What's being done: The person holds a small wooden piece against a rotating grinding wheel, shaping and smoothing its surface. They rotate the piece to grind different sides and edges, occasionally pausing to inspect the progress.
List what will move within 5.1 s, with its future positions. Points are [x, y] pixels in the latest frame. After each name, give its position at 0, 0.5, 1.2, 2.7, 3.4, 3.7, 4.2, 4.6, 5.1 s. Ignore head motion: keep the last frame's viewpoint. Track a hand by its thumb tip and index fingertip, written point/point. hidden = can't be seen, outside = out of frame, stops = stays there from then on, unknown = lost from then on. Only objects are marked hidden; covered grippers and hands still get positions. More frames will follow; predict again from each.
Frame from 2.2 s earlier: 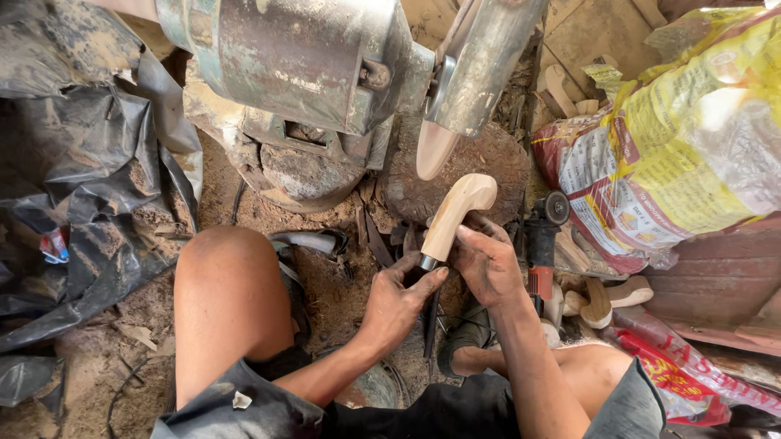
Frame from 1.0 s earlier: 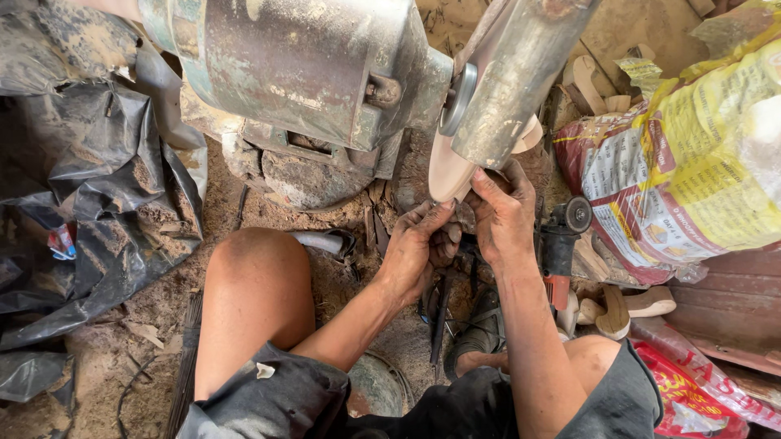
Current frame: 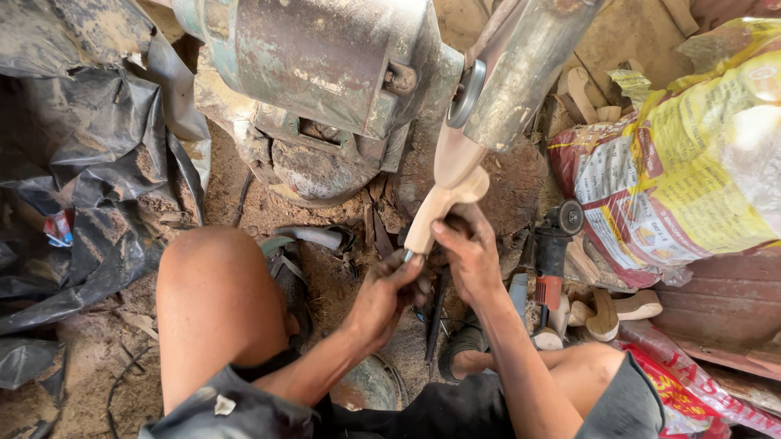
curved wooden handle with metal ferrule: [439, 206] [481, 194] [503, 167] [460, 226] [491, 178] [505, 169] [490, 172] [462, 205] [491, 188]
left hand: [418, 260]/[427, 263] [447, 241]/[450, 234] [460, 206]/[465, 213] [439, 274]/[411, 247] [461, 213]/[461, 223] [464, 201]/[465, 213] [449, 208]/[456, 214] [434, 246]/[424, 230] [454, 216]/[457, 233]
right hand: [438, 226]/[442, 207] [481, 213]/[474, 190] [498, 178]/[491, 161] [462, 243]/[449, 224] [492, 193]/[480, 172] [497, 182]/[487, 165] [480, 187]/[473, 171] [466, 220]/[455, 202] [490, 202]/[480, 190]

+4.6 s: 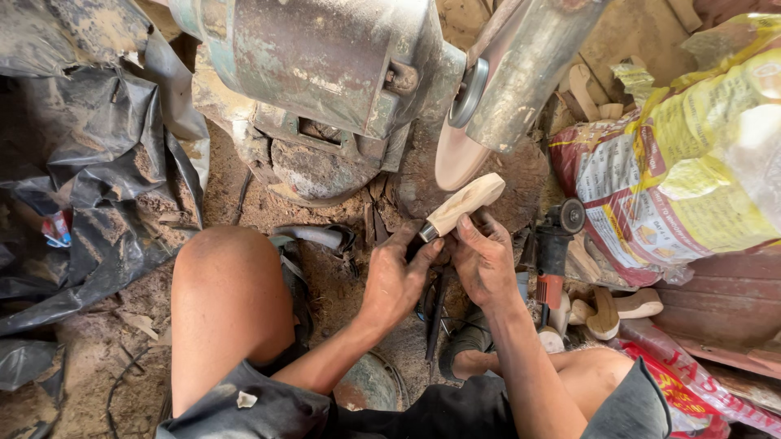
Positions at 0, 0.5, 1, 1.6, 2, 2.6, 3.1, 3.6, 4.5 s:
curved wooden handle with metal ferrule: [464, 204] [493, 186] [498, 178] [472, 190] [445, 203] [450, 225] [478, 200] [495, 177] [465, 184]
left hand: [435, 245]/[425, 229] [456, 215]/[458, 232] [456, 202]/[462, 214] [427, 219]/[437, 222] [404, 236]/[416, 242] [411, 264]/[403, 243] [448, 238]/[430, 215] [461, 212]/[460, 214] [433, 220]/[438, 222]
right hand: [468, 219]/[456, 201] [492, 201]/[482, 188] [490, 188]/[481, 183] [458, 203]/[455, 197] [434, 220]/[430, 215] [446, 239]/[433, 224] [484, 215]/[470, 200] [498, 189]/[489, 172] [462, 199]/[460, 184]

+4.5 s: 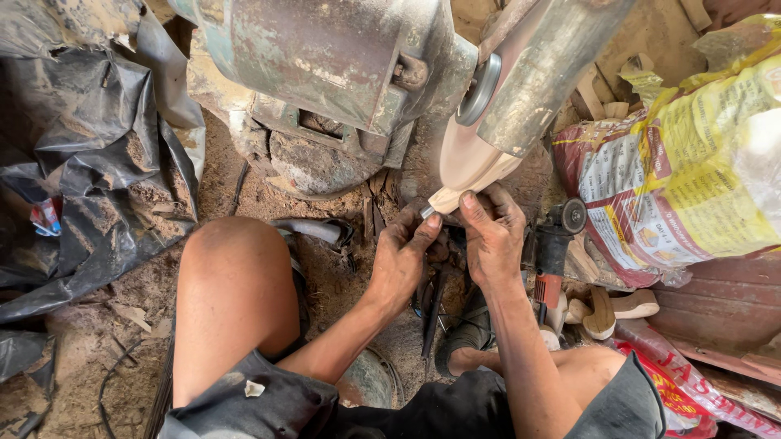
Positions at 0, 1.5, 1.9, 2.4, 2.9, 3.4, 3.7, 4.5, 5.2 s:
curved wooden handle with metal ferrule: [473, 182] [469, 229] [471, 222] [471, 200] [474, 182] [481, 180] [472, 192] [493, 247] [504, 231]
left hand: [439, 217]/[443, 219] [456, 293]/[443, 258] [479, 294]/[469, 270] [480, 261]/[479, 256] [478, 219]/[479, 232] [481, 198]/[482, 208] [475, 226]/[476, 237] [488, 319]/[481, 294] [472, 290]/[458, 265]
right hand: [470, 197]/[468, 181] [476, 249]/[460, 223] [479, 235]/[464, 214] [479, 197]/[465, 205] [488, 158]/[471, 163] [498, 152]/[484, 160] [487, 170]/[473, 164] [517, 264]/[484, 232] [535, 245]/[507, 214]

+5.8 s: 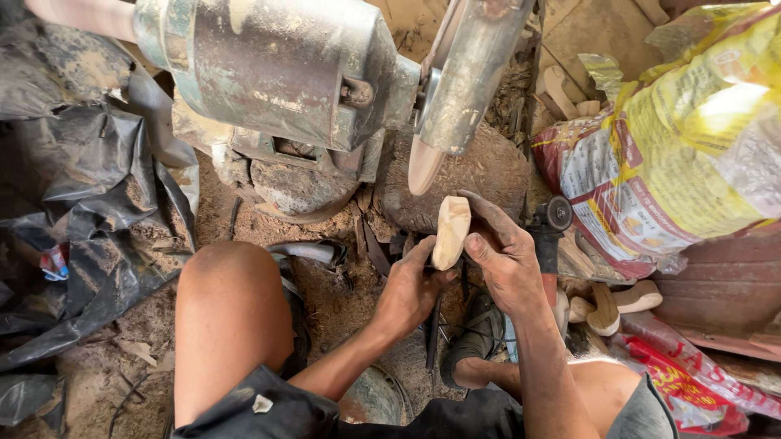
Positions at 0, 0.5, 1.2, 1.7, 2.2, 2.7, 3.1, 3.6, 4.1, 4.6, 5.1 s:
curved wooden handle with metal ferrule: [451, 232] [445, 212] [443, 201] [448, 223] [440, 216] [439, 206] [461, 202] [454, 188] [441, 200] [444, 219] [466, 227]
left hand: [447, 278]/[444, 241] [475, 254]/[460, 223] [460, 239]/[458, 239] [458, 269]/[448, 240] [466, 268]/[465, 260] [458, 242]/[455, 238] [469, 263]/[470, 245] [464, 240]/[464, 241] [451, 242]/[457, 242] [481, 266]/[490, 265] [450, 281]/[443, 253]
right hand: [470, 238]/[466, 196] [451, 209]/[452, 175] [454, 164]/[452, 146] [467, 214]/[459, 177] [448, 201]/[446, 172] [452, 167]/[452, 149] [475, 198]/[469, 177] [464, 181]/[470, 152] [441, 188]/[445, 168] [447, 224]/[440, 201] [495, 240]/[496, 204]

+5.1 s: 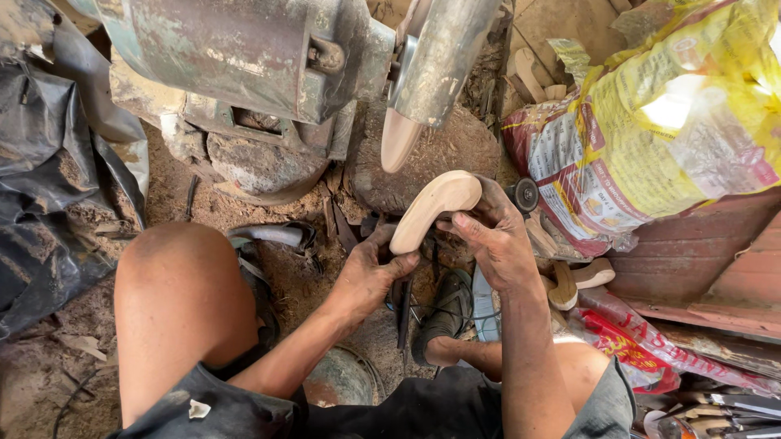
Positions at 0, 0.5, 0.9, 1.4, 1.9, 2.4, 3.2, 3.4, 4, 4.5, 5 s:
curved wooden handle with metal ferrule: [431, 205] [414, 221] [391, 219] [389, 231] [395, 235] [411, 239] [426, 234] [453, 224] [443, 236] [409, 244] [435, 228]
left hand: [417, 260]/[409, 232] [380, 249]/[371, 223] [355, 207]/[355, 190] [348, 216]/[343, 201] [360, 211]/[359, 198] [374, 220]/[381, 212] [375, 225]/[382, 211] [379, 231]/[388, 222] [395, 234]/[398, 225] [381, 222]/[389, 201] [424, 266]/[416, 245]
right hand: [459, 217]/[461, 181] [478, 216]/[449, 213] [449, 229]/[424, 234] [436, 232]/[413, 238] [436, 233]/[410, 243] [432, 239]/[415, 234] [426, 251]/[418, 227] [447, 233]/[439, 218] [421, 249]/[439, 223] [421, 262]/[421, 229] [438, 236]/[443, 202]

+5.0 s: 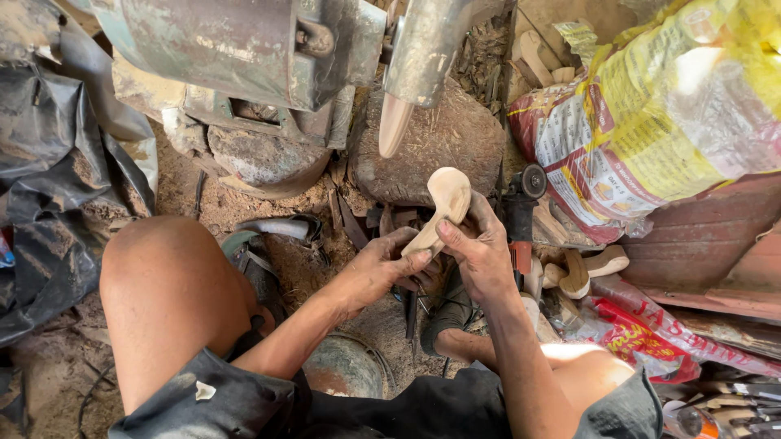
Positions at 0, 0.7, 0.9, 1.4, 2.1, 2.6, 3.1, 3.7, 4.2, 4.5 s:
curved wooden handle with metal ferrule: [441, 216] [435, 204] [430, 199] [412, 178] [413, 170] [431, 158] [452, 146] [460, 134] stops
left hand: [429, 253]/[422, 234] [422, 233]/[424, 227] [417, 228]/[420, 223] [404, 197]/[403, 204] [405, 191]/[408, 194] [439, 185]/[442, 202] [484, 160]/[471, 158] [503, 141]/[502, 140] stops
right hand: [443, 224]/[449, 190] [458, 200]/[447, 176] [454, 194]/[444, 175] [432, 169]/[421, 158] [427, 159]/[420, 149] [443, 143]/[429, 131] [453, 138]/[437, 118] [449, 122]/[435, 115] [446, 120]/[446, 105] [447, 118]/[436, 109]

